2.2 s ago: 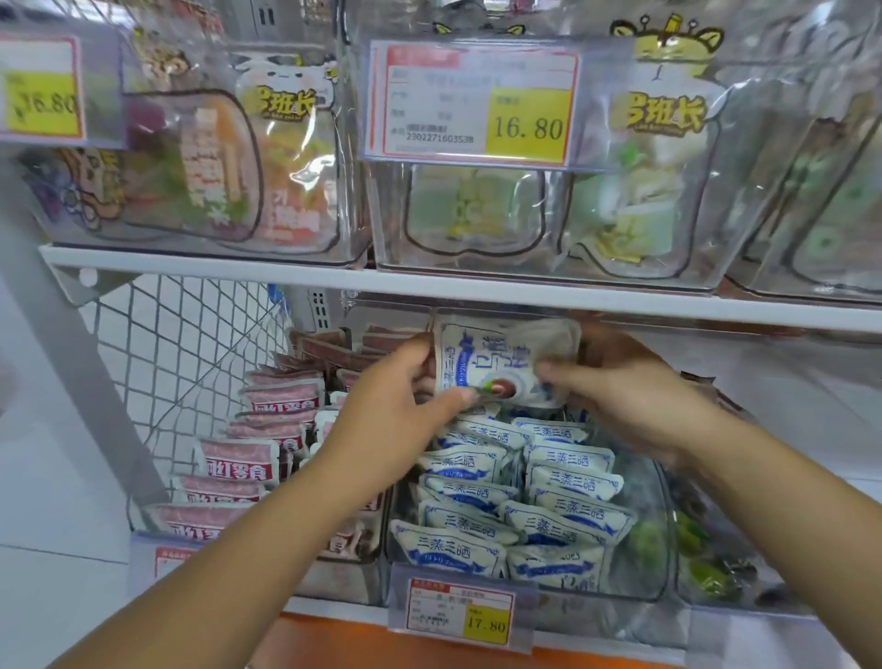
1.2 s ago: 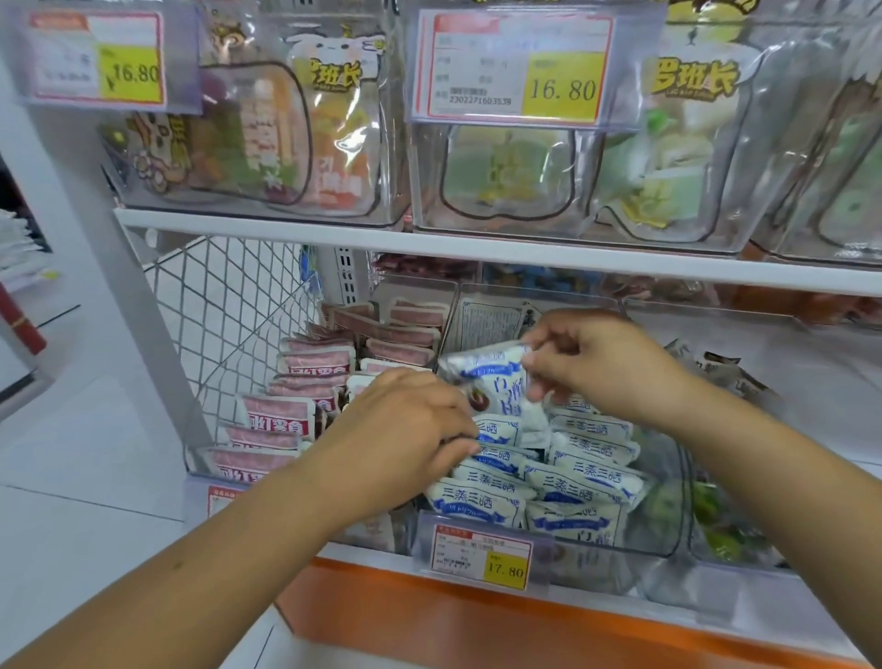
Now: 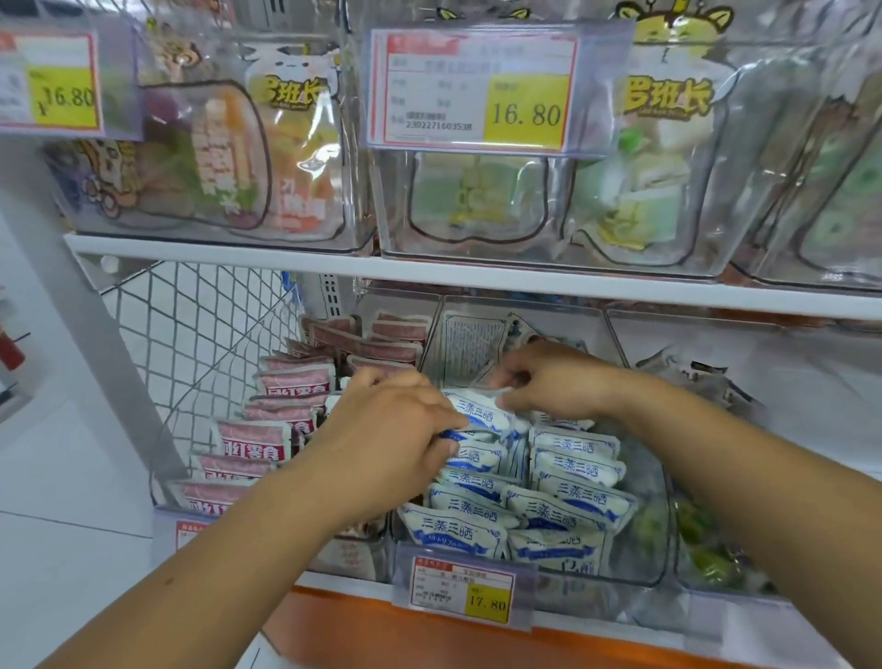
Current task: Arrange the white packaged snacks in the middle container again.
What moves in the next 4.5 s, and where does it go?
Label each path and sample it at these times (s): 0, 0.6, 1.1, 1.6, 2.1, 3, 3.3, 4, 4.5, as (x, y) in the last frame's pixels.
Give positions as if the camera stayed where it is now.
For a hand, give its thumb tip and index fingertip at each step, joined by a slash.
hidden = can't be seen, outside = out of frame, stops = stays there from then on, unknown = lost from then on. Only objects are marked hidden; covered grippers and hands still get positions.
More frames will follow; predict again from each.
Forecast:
white and blue plum snack packet: (478, 412) (498, 423) (498, 423) (498, 423) (498, 423) hidden hidden hidden hidden
white and blue plum snack packet: hidden hidden (530, 397) (548, 374) (551, 389) (583, 404) (574, 404) (560, 402) (581, 400)
left hand: (469, 435)/(484, 399) (483, 436)/(496, 390) (481, 433)/(496, 388) (483, 432)/(495, 388) (486, 435)/(493, 363) (573, 458)/(572, 422) (570, 456)/(570, 425) (527, 387)/(522, 371) (570, 416)/(542, 362)
right hand: (496, 398)/(490, 394) (537, 409)/(502, 386) (559, 408)/(506, 380) (542, 376)/(532, 354) (552, 418)/(532, 398) (597, 434)/(547, 393) (577, 387)/(568, 388) (569, 362)/(588, 325) (595, 432)/(547, 387)

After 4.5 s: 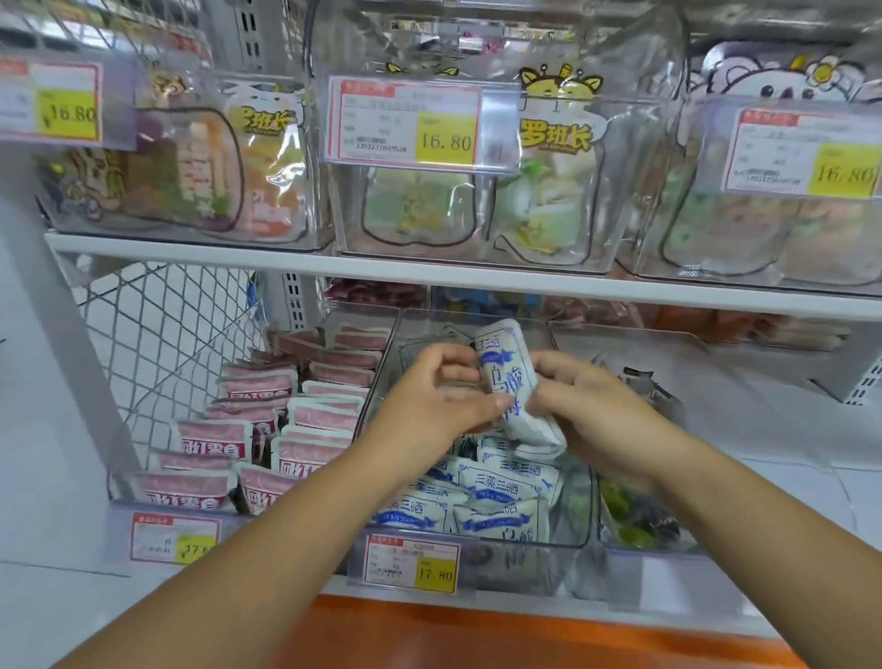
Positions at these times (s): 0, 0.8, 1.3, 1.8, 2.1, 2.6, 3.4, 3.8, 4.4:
white and blue plum snack packet: (515, 386) (530, 386) (501, 450) (500, 456) (501, 455) (507, 457) (512, 459) (505, 463) hidden
left hand: (507, 400)/(484, 356) (495, 459)/(491, 415) (480, 469)/(478, 453) (475, 466)/(472, 459) (467, 463)/(470, 459) (469, 469)/(468, 462) (473, 466)/(468, 459) (485, 436)/(480, 396) (490, 411)/(487, 372)
right hand: (526, 410)/(488, 376) (543, 379)/(547, 337) (510, 459)/(546, 451) (504, 481)/(522, 451) (525, 475)/(544, 458) (515, 490)/(522, 455) (496, 474)/(503, 446) (509, 484)/(495, 445) (516, 400)/(494, 399)

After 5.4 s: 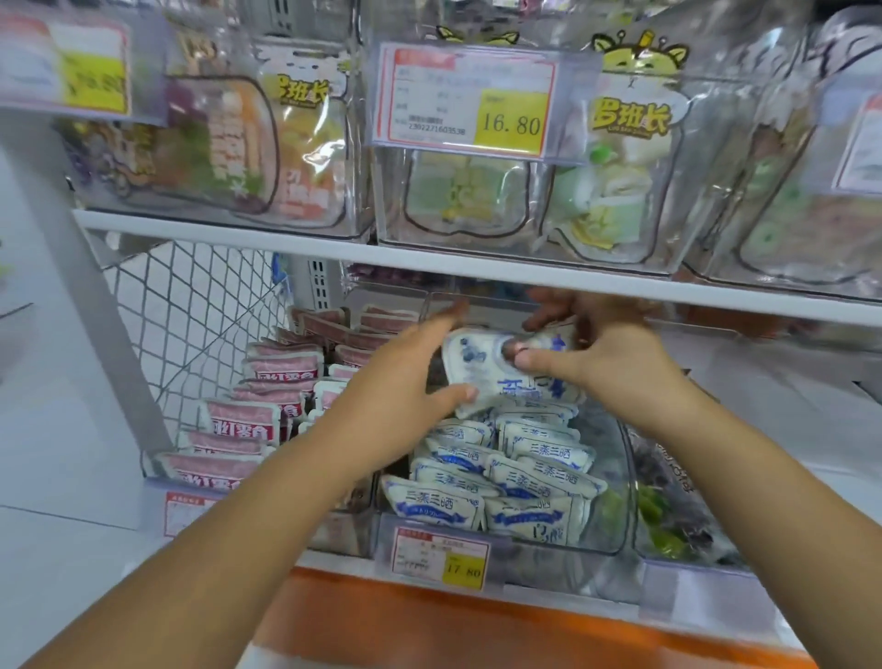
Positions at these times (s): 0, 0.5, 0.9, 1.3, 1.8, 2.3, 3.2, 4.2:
white and blue plum snack packet: (510, 368) (513, 377) (461, 421) (447, 433) (466, 445) hidden hidden hidden
white and blue plum snack packet: hidden hidden hidden hidden hidden (469, 370) (475, 370) (455, 358)
left hand: (478, 386)/(471, 301) (465, 444)/(470, 371) (443, 499)/(449, 477) (429, 505)/(444, 474) (467, 457)/(475, 390) (466, 435)/(452, 419) (480, 415)/(482, 376) (474, 416)/(464, 394)
right hand: (508, 353)/(524, 315) (519, 379)/(541, 371) (458, 426)/(485, 414) (452, 464)/(484, 457) (463, 433)/(441, 419) (482, 381)/(479, 382) (487, 391)/(471, 403) (449, 378)/(448, 351)

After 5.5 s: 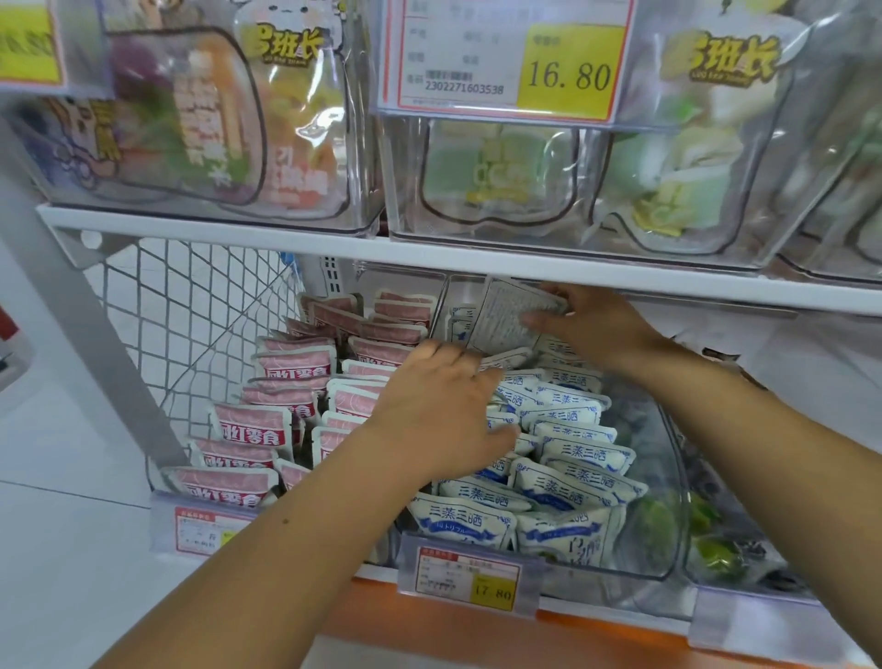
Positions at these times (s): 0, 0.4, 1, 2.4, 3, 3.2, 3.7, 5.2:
white and blue plum snack packet: (514, 319) (550, 334) (509, 391) (485, 352) (481, 343) (475, 346) (478, 342) (481, 330)
left hand: (524, 421)/(505, 354) (501, 410)/(514, 309) (492, 371)/(495, 383) (503, 391)/(514, 348) (438, 406)/(442, 327) (435, 404)/(439, 330) (448, 396)/(447, 321) (512, 388)/(486, 368)
right hand: (519, 311)/(525, 298) (572, 308)/(572, 286) (519, 405)/(499, 360) (506, 375)/(473, 334) (493, 373)/(480, 333) (511, 391)/(472, 331) (508, 327)/(515, 335) (559, 365)/(551, 344)

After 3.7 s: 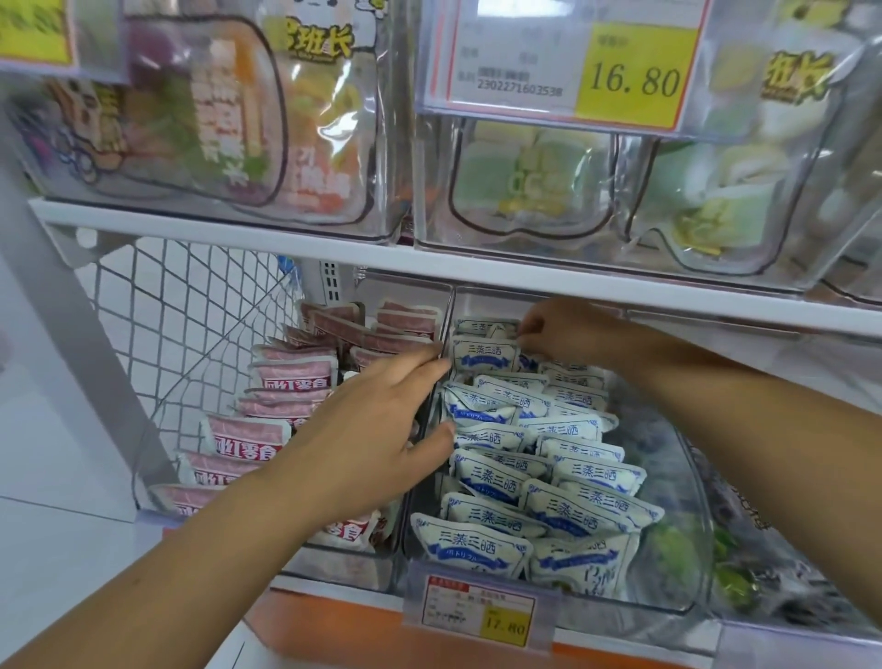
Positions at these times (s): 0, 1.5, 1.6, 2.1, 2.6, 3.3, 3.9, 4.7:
left hand: (461, 414)/(459, 334) (521, 405)/(494, 384) (513, 393)/(496, 377) (530, 405)/(519, 388) (487, 382)/(487, 391) (507, 439)/(507, 398) (489, 449)/(503, 414) (453, 473)/(455, 379)
right hand: (516, 341)/(522, 350) (567, 381)/(558, 360) (579, 345)/(561, 333) (559, 359)/(559, 351) (576, 354)/(567, 350) (517, 372)/(523, 376) (474, 389)/(470, 383) (481, 401)/(506, 418)

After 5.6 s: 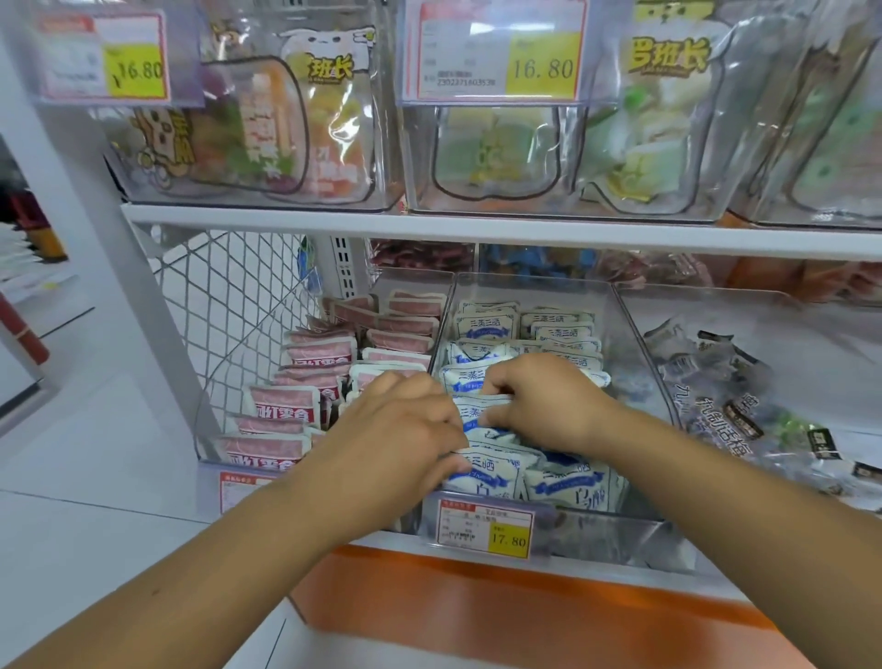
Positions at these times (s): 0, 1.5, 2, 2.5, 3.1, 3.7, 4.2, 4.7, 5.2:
white and blue plum snack packet: hidden (553, 386) (553, 386) (553, 386) (547, 372) (566, 316) (583, 319) (574, 361) (560, 370)
left hand: (472, 459)/(455, 460) (554, 467)/(549, 417) (553, 451)/(543, 433) (570, 456)/(589, 423) (578, 444)/(552, 366) (568, 399)/(542, 340) (571, 396)/(536, 364) (563, 399)/(574, 386) (551, 394)/(563, 375)
right hand: (473, 417)/(504, 408) (558, 445)/(572, 425) (603, 432)/(626, 431) (568, 442)/(550, 385) (550, 381)/(539, 370) (583, 297)/(590, 300) (586, 311)/(584, 275) (580, 391)/(577, 379) (570, 397)/(560, 384)

